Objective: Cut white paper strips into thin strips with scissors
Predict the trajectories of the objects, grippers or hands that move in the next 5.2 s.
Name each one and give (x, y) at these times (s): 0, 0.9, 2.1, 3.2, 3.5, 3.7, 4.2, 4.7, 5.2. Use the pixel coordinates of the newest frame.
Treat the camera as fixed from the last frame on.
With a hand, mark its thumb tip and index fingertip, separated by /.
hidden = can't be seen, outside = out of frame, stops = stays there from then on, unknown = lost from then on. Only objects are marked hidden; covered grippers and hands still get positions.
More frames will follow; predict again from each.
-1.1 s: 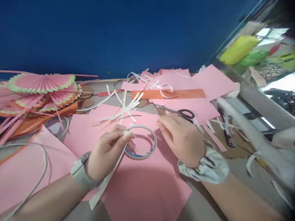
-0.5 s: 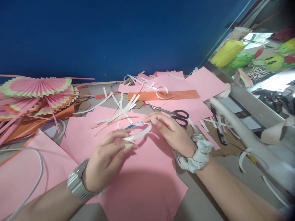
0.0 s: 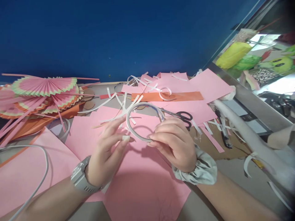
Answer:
roll of white tape: (145, 122) (142, 126) (133, 131) (138, 137) (132, 136) (128, 141) (134, 144) (136, 147) (136, 148)
long white paper strip: (125, 139) (125, 170) (123, 162) (118, 184) (120, 176) (117, 180) (132, 153) (132, 152) (134, 155)
left hand: (127, 140)/(134, 143) (129, 142)/(138, 149) (123, 132)/(132, 135) (141, 162)/(150, 168) (138, 149)/(146, 156) (135, 151)/(141, 160) (130, 151)/(130, 169) (129, 150)/(127, 166) (133, 152)/(130, 169)
right hand: (151, 140)/(151, 139) (151, 143)/(148, 148) (140, 143)/(138, 147) (141, 144)/(135, 157) (142, 143)/(132, 142) (151, 132)/(144, 135) (136, 152)/(138, 128) (138, 143)/(136, 136) (142, 132)/(139, 139)

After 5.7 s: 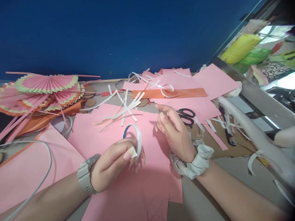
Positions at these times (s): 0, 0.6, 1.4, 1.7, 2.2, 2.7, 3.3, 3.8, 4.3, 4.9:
roll of white tape: (133, 141) (134, 143) (134, 144) (134, 145) (134, 144) (135, 143) (134, 143) (139, 127) (151, 120) (148, 120)
long white paper strip: (132, 153) (140, 158) (136, 158) (136, 159) (136, 158) (136, 156) (136, 156) (132, 164) (120, 154) (131, 155)
left hand: (130, 151)/(132, 167) (139, 156)/(138, 171) (136, 154)/(138, 172) (136, 156)/(136, 174) (136, 155)/(135, 173) (135, 154)/(136, 173) (136, 153)/(135, 171) (131, 141)/(143, 142) (119, 121)/(120, 124) (118, 121)/(117, 129)
right hand: (161, 114)/(155, 108) (142, 131)/(147, 147) (143, 134)/(149, 147) (143, 136)/(149, 148) (143, 135)/(148, 149) (142, 134)/(148, 147) (143, 133)/(149, 146) (150, 123)/(148, 128) (152, 127)/(150, 130) (120, 133)/(128, 140)

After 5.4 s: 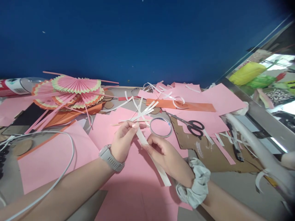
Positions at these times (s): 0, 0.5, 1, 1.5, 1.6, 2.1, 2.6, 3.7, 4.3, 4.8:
long white paper strip: (153, 157) (160, 158) (172, 160) (168, 150) (160, 151) (153, 141) (155, 142) (163, 138) (176, 120) (209, 142)
plain pink paper sheet: (142, 188) (142, 188) (142, 188) (142, 188) (142, 188) (142, 188) (142, 188) (142, 188) (145, 173) (129, 164)
pink sheet with orange edge: (60, 156) (60, 156) (60, 156) (60, 156) (60, 156) (60, 156) (60, 156) (60, 156) (60, 156) (66, 156)
left hand: (136, 123)/(137, 129) (158, 152)/(153, 160) (160, 155)/(158, 164) (149, 140)/(149, 146) (153, 142)/(149, 151) (148, 133)/(144, 146) (146, 133)/(141, 147) (141, 128)/(138, 144) (146, 110)/(145, 125) (166, 121)/(158, 141)
right hand: (143, 143)/(150, 151) (156, 157)/(164, 165) (177, 161)/(188, 169) (166, 149)/(174, 159) (158, 149)/(165, 157) (149, 138)/(151, 145) (157, 141)/(160, 149) (208, 151)/(201, 160) (140, 174)/(135, 153) unknown

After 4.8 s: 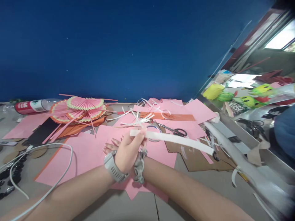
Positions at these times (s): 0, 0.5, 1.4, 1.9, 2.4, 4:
long white paper strip: (171, 138) (147, 205) (142, 138) (155, 138) (154, 134) (143, 127)
plain pink paper sheet: (126, 165) (115, 159) (123, 171) stops
left hand: (147, 127)/(144, 141) (135, 180)/(131, 200) (132, 131)/(128, 140) (141, 140)/(139, 150) (149, 151)/(140, 158) (145, 137)/(140, 145)

